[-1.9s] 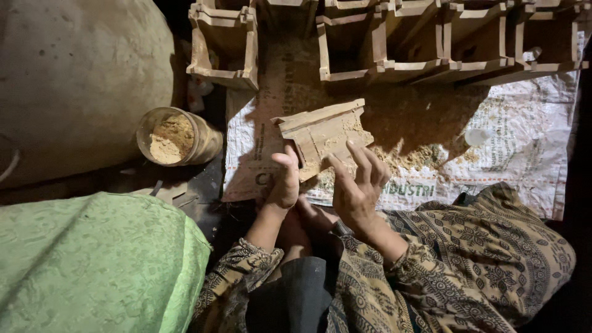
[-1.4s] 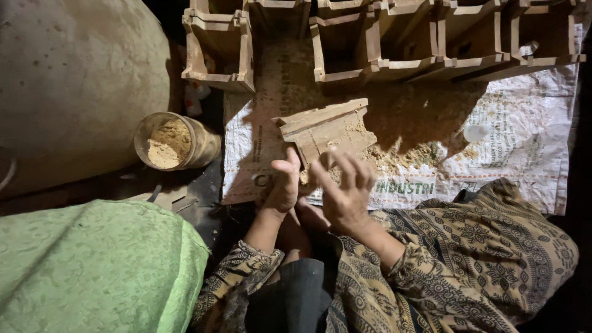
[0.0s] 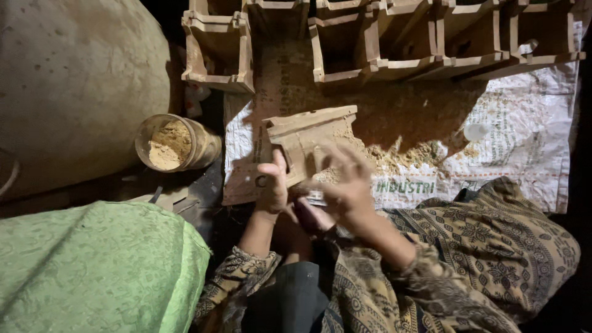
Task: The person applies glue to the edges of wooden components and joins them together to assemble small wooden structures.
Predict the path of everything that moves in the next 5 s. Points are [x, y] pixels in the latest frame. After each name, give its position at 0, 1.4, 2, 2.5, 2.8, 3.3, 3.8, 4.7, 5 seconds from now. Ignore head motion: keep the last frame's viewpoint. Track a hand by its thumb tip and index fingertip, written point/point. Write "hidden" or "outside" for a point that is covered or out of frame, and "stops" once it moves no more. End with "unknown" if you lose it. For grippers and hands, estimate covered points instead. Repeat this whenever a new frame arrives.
small wooden box frame: [313, 142] [316, 148] [316, 142] [308, 144] [310, 149] [319, 156] stops
left hand: [274, 164]/[277, 144] [272, 175]/[276, 155] [275, 153]/[283, 131] [268, 165]/[267, 148] [268, 168]/[262, 154] [288, 177]/[268, 154] [284, 165]/[280, 138] [270, 159]/[281, 138] [269, 156]/[281, 137]
right hand: [318, 187]/[305, 186] [344, 166]/[348, 156] [298, 199]/[291, 178] [391, 163]/[394, 162] [375, 160]/[378, 159] [371, 164]/[372, 154] [369, 162]/[369, 149] [350, 170]/[350, 170] [338, 173]/[363, 143]

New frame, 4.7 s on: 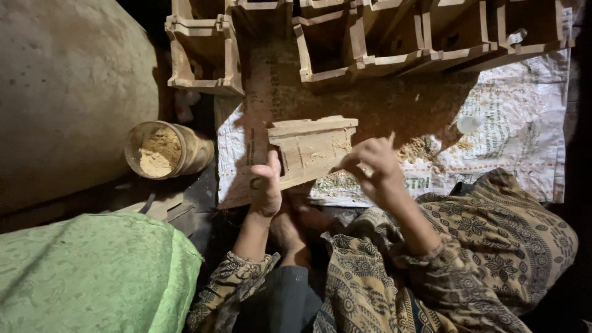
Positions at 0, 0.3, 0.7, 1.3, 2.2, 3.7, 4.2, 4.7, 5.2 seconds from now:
left hand: [262, 160]/[272, 137] [261, 156]/[273, 137] [273, 159]/[283, 136] [271, 172]/[276, 147] [267, 154]/[284, 137] [272, 148]/[282, 133] [267, 160]/[285, 138] [271, 156]/[282, 143] [280, 164]/[281, 142]
right hand: [342, 167]/[342, 168] [329, 171]/[354, 140] [332, 157]/[353, 133] [371, 134]/[377, 132] [317, 176]/[324, 169] [348, 161]/[350, 163] [326, 163]/[330, 164] [321, 164]/[332, 160] [425, 131]/[434, 130]

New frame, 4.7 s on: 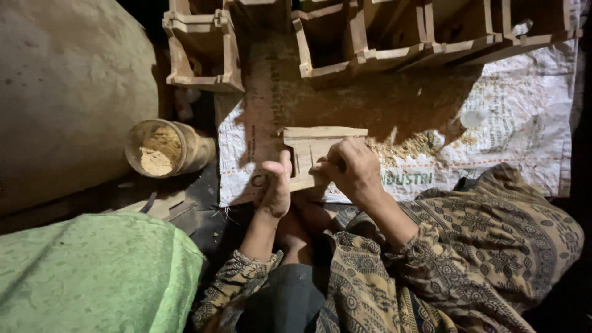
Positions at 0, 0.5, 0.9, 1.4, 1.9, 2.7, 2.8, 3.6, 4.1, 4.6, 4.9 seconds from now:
small wooden box frame: [320, 154] [320, 151] [292, 150] [309, 137] stops
small white glue bottle: [472, 119] [472, 119] [472, 119] [334, 189] [331, 188] [310, 192] [310, 191] [311, 188] [313, 186] [321, 182] [327, 179]
left hand: [270, 155]/[281, 142] [279, 163]/[280, 141] [285, 172]/[245, 153] [275, 176]/[265, 151] [274, 168]/[272, 146] [244, 158]/[261, 138] [255, 155]/[258, 135] [270, 164]/[262, 141] [271, 162]/[259, 132] [277, 161]/[257, 133] [281, 161]/[256, 136]
right hand: [320, 163]/[331, 158] [425, 128]/[434, 127] [441, 121]/[492, 119] [317, 192]/[323, 176] [323, 196]/[321, 182] [323, 197]/[319, 191] [323, 198]/[319, 192] [320, 202]/[315, 195] [311, 200]/[308, 191] [327, 198]/[325, 188] [339, 186]/[328, 182]

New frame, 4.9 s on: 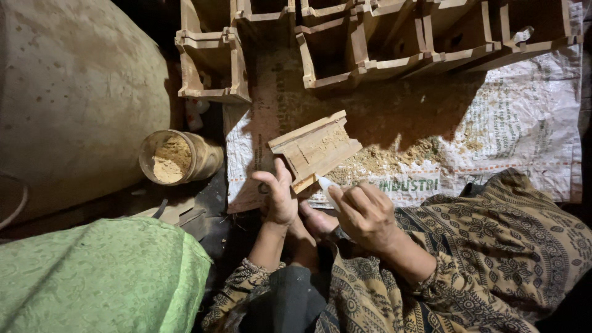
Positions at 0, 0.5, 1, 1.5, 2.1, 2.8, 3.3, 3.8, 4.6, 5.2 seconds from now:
small wooden box frame: [314, 150] [313, 151] [313, 153] [311, 153] [310, 155] [280, 126] [278, 158] [287, 164] [322, 167] [338, 171]
small white glue bottle: [328, 188] [337, 183] [348, 176] [355, 169] [368, 163] [484, 141] [477, 133] [473, 132] [478, 129] [478, 129]
left hand: [286, 170]/[262, 146] [289, 171]/[262, 150] [292, 171]/[265, 152] [292, 172]/[268, 155] [290, 173]/[273, 156] [302, 156]/[281, 127] [263, 186]/[262, 180] [269, 199]/[273, 196] [331, 198]/[277, 132] [341, 204]/[303, 131]
right hand: [342, 195]/[331, 191] [347, 190]/[340, 187] [356, 186]/[353, 182] [362, 179]/[358, 173] [374, 171]/[371, 167] [474, 144]/[485, 140] [469, 140]/[482, 128] [468, 141]/[483, 128] [381, 150]/[384, 154] [372, 152]/[370, 152]

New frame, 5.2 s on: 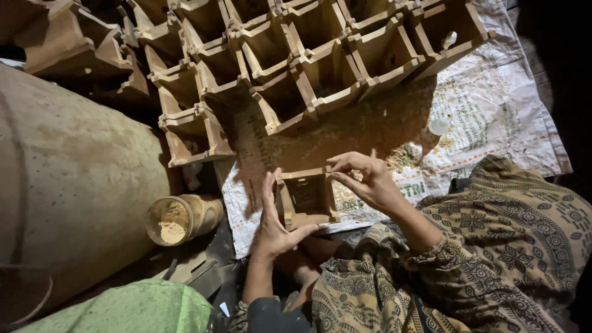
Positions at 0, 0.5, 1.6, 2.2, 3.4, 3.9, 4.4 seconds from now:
small wooden box frame: [307, 198] [312, 198] [327, 199] [317, 205] [320, 195] stops
left hand: [318, 227]/[268, 171] [313, 230]/[274, 169] [307, 217]/[297, 175] [323, 220]/[299, 176] [302, 218]/[283, 178] stops
right hand: [334, 174]/[332, 173] [340, 172]/[335, 164] [360, 154]/[355, 156] [314, 184]/[309, 185] [369, 166]/[363, 161] [375, 174]/[370, 173] [327, 169]/[326, 167]

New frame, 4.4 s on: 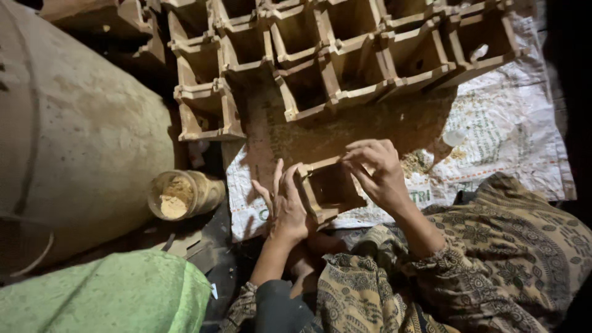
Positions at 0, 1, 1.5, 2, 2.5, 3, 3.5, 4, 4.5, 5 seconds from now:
right hand: [345, 164]/[345, 161] [306, 175]/[308, 165] [325, 149]/[322, 142] [394, 181]/[386, 175] [379, 194]/[378, 193] [372, 203]/[367, 204] [379, 206]/[371, 205] [392, 206]/[367, 205] [389, 189]/[386, 192] [388, 178]/[387, 179]

